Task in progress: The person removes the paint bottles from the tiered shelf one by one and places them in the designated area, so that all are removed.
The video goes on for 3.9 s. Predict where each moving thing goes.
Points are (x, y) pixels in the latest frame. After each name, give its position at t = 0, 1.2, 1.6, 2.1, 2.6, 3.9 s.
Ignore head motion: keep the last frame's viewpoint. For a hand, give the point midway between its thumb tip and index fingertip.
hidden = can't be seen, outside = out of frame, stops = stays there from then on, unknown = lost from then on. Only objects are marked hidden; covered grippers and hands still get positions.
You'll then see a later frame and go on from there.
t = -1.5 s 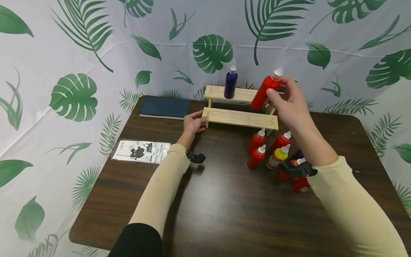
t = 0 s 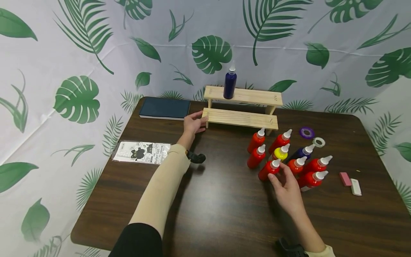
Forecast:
blue paint bottle: (230, 84) (230, 84) (230, 84) (230, 85) (247, 83) (285, 184)
right hand: (274, 167) (249, 89) (236, 77) (234, 76) (253, 75) (289, 182)

